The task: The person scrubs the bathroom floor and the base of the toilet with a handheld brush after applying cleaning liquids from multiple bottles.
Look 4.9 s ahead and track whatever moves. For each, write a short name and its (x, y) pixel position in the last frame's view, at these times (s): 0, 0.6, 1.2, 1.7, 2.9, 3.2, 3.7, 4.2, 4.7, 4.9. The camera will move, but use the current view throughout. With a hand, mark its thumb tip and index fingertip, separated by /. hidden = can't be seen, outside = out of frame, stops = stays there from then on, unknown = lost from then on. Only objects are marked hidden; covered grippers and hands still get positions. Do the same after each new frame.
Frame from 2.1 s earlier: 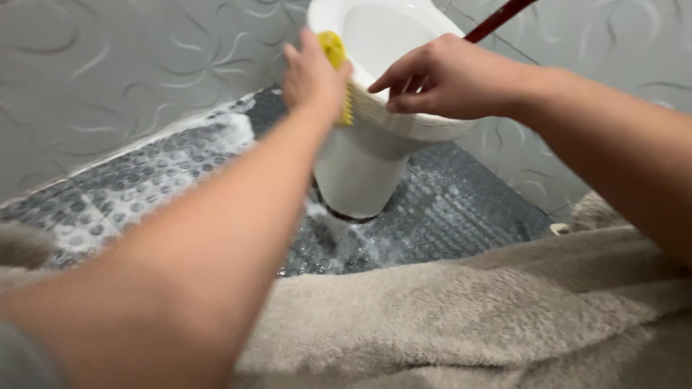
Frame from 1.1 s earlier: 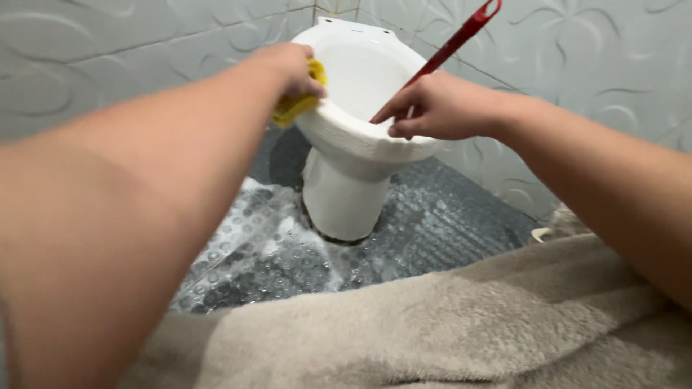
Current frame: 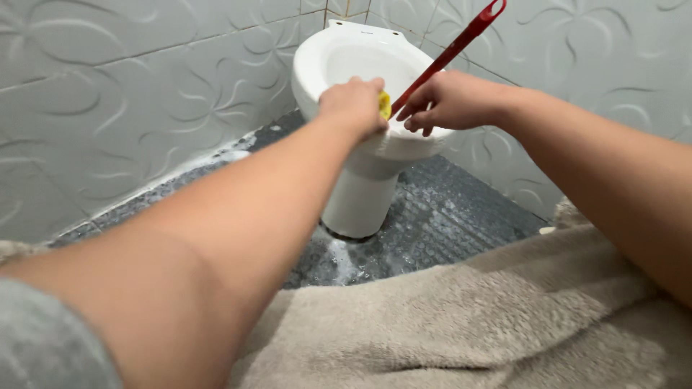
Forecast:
yellow scrub brush: (382, 107) (308, 125) (362, 111) (367, 105) (423, 136) (418, 131) (437, 133) (445, 133) (464, 127) (445, 132)
left hand: (377, 125)/(371, 92) (313, 108)/(290, 122) (316, 147)/(319, 153) (306, 155)/(309, 157) (316, 147)/(319, 151) (323, 137)/(324, 142) (328, 102)/(328, 106) (328, 101)/(329, 107) (361, 72)/(362, 77) (343, 79)/(345, 85)
right hand: (412, 125)/(402, 121) (317, 146)/(315, 115) (351, 115)/(368, 102) (348, 105)/(365, 93) (398, 132)/(411, 123) (399, 130)/(411, 120) (417, 128)/(429, 121) (426, 130)/(439, 122) (442, 123)/(463, 115) (424, 127)/(443, 118)

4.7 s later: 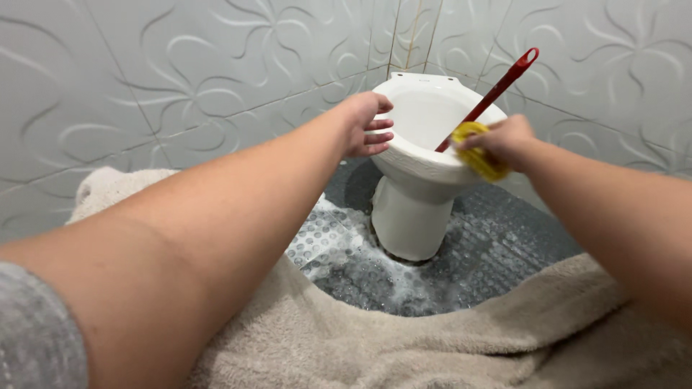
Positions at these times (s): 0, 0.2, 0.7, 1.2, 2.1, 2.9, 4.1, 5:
yellow scrub brush: (480, 150) (463, 155) (449, 152) (457, 157) (472, 151) (496, 160) (434, 150) (433, 179)
left hand: (389, 108)/(390, 112) (375, 114)/(376, 119) (378, 112)/(378, 116) (384, 107)/(384, 111) (378, 102)/(379, 107) (381, 103)/(382, 107) (353, 100)/(354, 104) (358, 99)/(360, 103)
right hand: (459, 147)/(479, 140) (443, 151)/(461, 144) (432, 150)/(450, 142) (447, 150)/(464, 143) (459, 146)/(481, 138) (480, 151)/(501, 145) (431, 164)/(440, 146) (421, 191)/(411, 170)

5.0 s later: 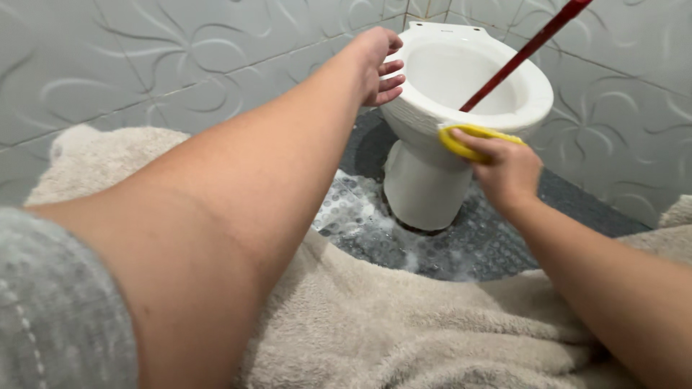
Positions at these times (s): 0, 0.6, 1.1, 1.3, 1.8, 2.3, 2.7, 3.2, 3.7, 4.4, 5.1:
yellow scrub brush: (479, 143) (526, 145) (518, 140) (474, 144) (544, 120) (570, 105) (577, 103) (550, 107) (562, 114) (472, 91) (452, 89)
red-handled toilet brush: (526, 52) (526, 52) (526, 52) (526, 52) (526, 52) (526, 52) (526, 52) (514, 13) (521, 7) stops
left hand: (398, 45)/(399, 51) (426, 57)/(426, 62) (432, 69)/(431, 74) (432, 68)/(430, 73) (442, 65)/(440, 71) (449, 71)/(447, 78) (460, 76)/(459, 83) (525, 58)/outside (497, 82)/(486, 71) (439, 109)/(427, 100) (422, 105)/(411, 100)
right hand: (463, 155)/(454, 131) (546, 125)/(538, 134) (535, 130)/(518, 127) (507, 140)/(487, 130) (552, 107)/(568, 114) (554, 88)/(596, 91) (552, 91)/(585, 95) (528, 98)/(559, 96) (544, 108)/(577, 99) (447, 89)/(471, 80) (431, 86)/(455, 73)

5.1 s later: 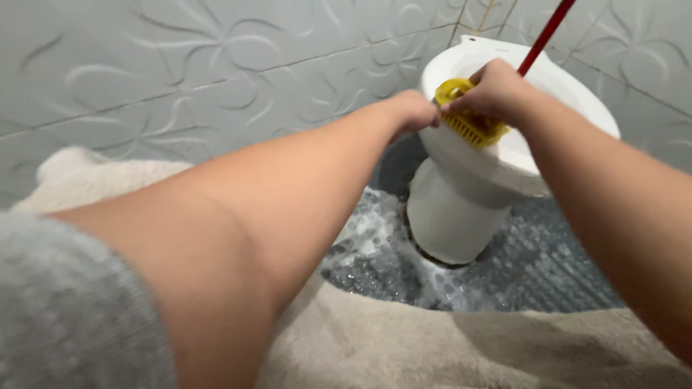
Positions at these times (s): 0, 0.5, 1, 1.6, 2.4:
yellow scrub brush: (470, 112) (458, 107) (454, 104) (468, 104) (443, 118)
left hand: (439, 125)/(428, 120) (436, 131)/(424, 125) (433, 120)/(419, 113) (436, 110)/(418, 105) (429, 86)/(423, 85)
right hand: (450, 108)/(474, 96) (440, 103)/(462, 97) (432, 101)/(454, 94) (443, 102)/(465, 94) (437, 130)/(444, 104)

